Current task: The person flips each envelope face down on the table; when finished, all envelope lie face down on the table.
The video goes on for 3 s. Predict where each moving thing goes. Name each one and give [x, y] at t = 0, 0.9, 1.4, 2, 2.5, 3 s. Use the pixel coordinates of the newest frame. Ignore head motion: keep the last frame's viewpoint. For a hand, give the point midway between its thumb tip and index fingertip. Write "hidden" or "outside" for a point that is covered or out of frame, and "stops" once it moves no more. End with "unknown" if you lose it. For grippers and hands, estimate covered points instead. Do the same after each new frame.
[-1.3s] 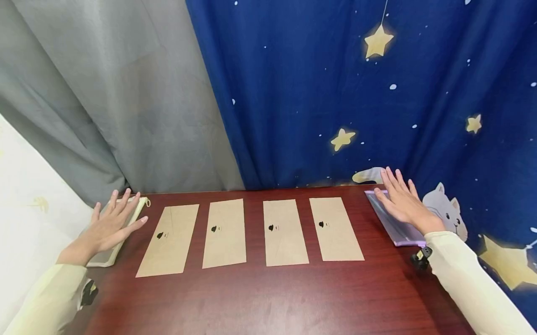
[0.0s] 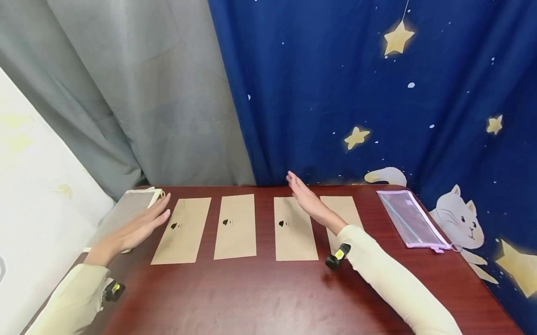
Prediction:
brown paper envelope: [183, 230] [183, 230] [183, 230] [184, 228] [182, 222] [181, 216]
left hand: [163, 204] [135, 196] [140, 201] [151, 206] [159, 219] unknown
right hand: [285, 175] [218, 203] [215, 205] [203, 213] [198, 216] [197, 212]

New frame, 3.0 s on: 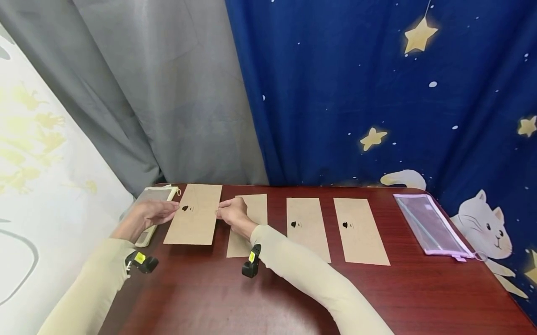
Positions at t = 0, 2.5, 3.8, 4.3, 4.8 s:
brown paper envelope: [195, 214] [189, 194] [198, 226] stops
right hand: [210, 210] [201, 194] [235, 213] [271, 209] [263, 216]

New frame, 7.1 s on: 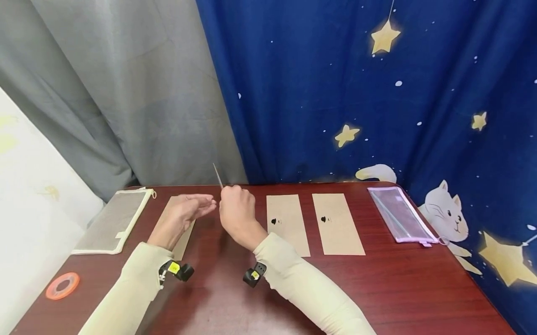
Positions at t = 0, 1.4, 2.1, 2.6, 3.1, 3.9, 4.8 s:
brown paper envelope: [222, 187] [227, 217] [225, 225] stops
left hand: [208, 200] [203, 213] [205, 221] [205, 222] [220, 213] [259, 212] [257, 213]
right hand: [219, 200] [241, 212] [246, 222] [242, 223] [259, 218] [304, 215] [298, 215]

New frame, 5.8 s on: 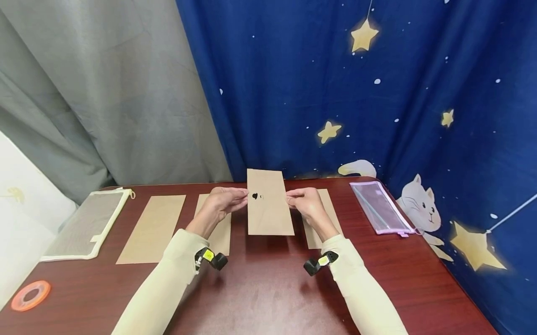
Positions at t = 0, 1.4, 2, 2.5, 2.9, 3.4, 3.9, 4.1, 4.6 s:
brown paper envelope: [268, 202] [260, 185] [261, 197] [262, 198] [264, 201] [266, 214] [266, 220] stops
left hand: [243, 194] [248, 186] [244, 202] [239, 202] [239, 199] [242, 212] [242, 217] [243, 217] [275, 214]
right hand: [281, 198] [254, 205] [261, 202] [269, 196] [276, 199] [277, 212] [276, 217] [277, 220] [302, 206]

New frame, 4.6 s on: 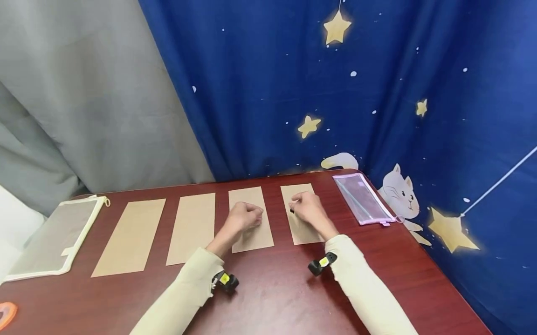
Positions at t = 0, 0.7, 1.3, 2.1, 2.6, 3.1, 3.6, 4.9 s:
brown paper envelope: [304, 214] [304, 214] [304, 213] [307, 195] [304, 195] [302, 193] [294, 184] [295, 187]
left hand: [258, 212] [279, 207] [280, 209] [282, 193] [283, 187] [283, 182] [284, 183] [275, 197]
right hand: [286, 202] [316, 206] [315, 207] [319, 194] [312, 199] [303, 189] [291, 198] [305, 186]

